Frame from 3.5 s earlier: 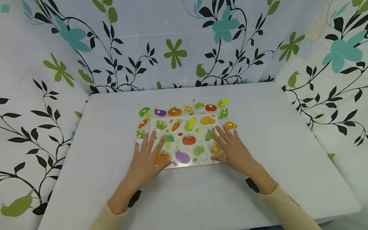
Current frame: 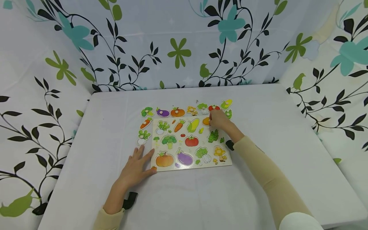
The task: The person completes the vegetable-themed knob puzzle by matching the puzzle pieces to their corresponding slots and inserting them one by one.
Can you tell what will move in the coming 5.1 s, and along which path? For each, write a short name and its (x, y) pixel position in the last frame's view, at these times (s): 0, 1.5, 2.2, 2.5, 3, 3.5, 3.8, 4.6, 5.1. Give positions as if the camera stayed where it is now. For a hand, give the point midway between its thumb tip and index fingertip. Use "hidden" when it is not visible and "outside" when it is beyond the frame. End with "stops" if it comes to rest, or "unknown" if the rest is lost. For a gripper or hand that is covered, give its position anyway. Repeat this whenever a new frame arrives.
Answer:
green pea pod puzzle piece: (228, 114) (227, 116) (214, 135) stops
right hand: (207, 121) (225, 115) (212, 135) (211, 136) (210, 137) (211, 136) (214, 128) (224, 105) (225, 105)

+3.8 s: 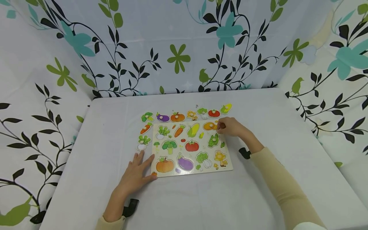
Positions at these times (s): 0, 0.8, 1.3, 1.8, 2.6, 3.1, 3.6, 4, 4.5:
yellow corn puzzle piece: (226, 109) (226, 109) (226, 110) (219, 111) (193, 132) stops
right hand: (214, 132) (224, 109) (224, 109) (217, 110) (190, 131) (190, 131) (206, 113) (210, 113) (210, 113)

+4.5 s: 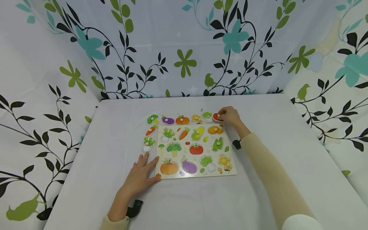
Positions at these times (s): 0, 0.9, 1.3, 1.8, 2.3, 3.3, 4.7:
red tomato puzzle piece: (219, 117) (196, 148) stops
green and white cabbage puzzle piece: (208, 117) (208, 117) (208, 117) (208, 117) (207, 116) (207, 144) (208, 164)
right hand: (215, 116) (192, 148) (191, 149) (200, 124) (204, 117) (204, 144) (196, 120)

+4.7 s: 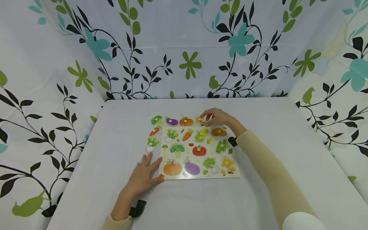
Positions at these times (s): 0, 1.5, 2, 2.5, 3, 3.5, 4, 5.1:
yellow mushroom puzzle piece: (201, 120) (224, 152) (230, 164) stops
leafy white radish puzzle piece: (152, 145) (152, 145) (152, 145) (152, 145) (152, 145) (152, 145) (153, 144) (171, 136)
right hand: (200, 122) (221, 153) (225, 164) (225, 163) (229, 150) stops

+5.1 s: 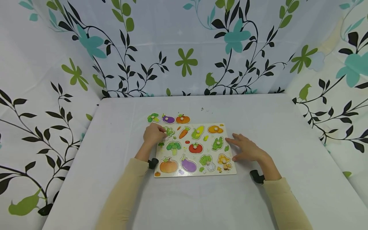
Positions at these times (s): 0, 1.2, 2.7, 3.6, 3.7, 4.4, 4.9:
orange carrot puzzle piece: hidden (152, 128) (185, 132) stops
green broccoli puzzle piece: (153, 118) (153, 118) (153, 118) (153, 118) (153, 118) (154, 118) (160, 126)
left hand: (163, 134) (148, 128) (180, 134) (151, 113) (148, 114) (150, 118) (156, 125)

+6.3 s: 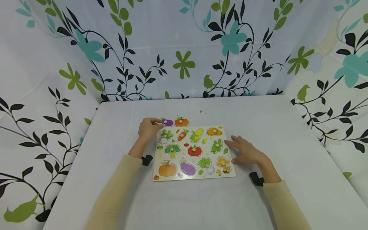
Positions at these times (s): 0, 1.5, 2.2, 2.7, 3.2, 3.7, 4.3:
purple eggplant puzzle piece: (167, 122) (178, 148) (188, 168) stops
left hand: (160, 125) (173, 147) (183, 166) (184, 165) (175, 121) (179, 120) (172, 121)

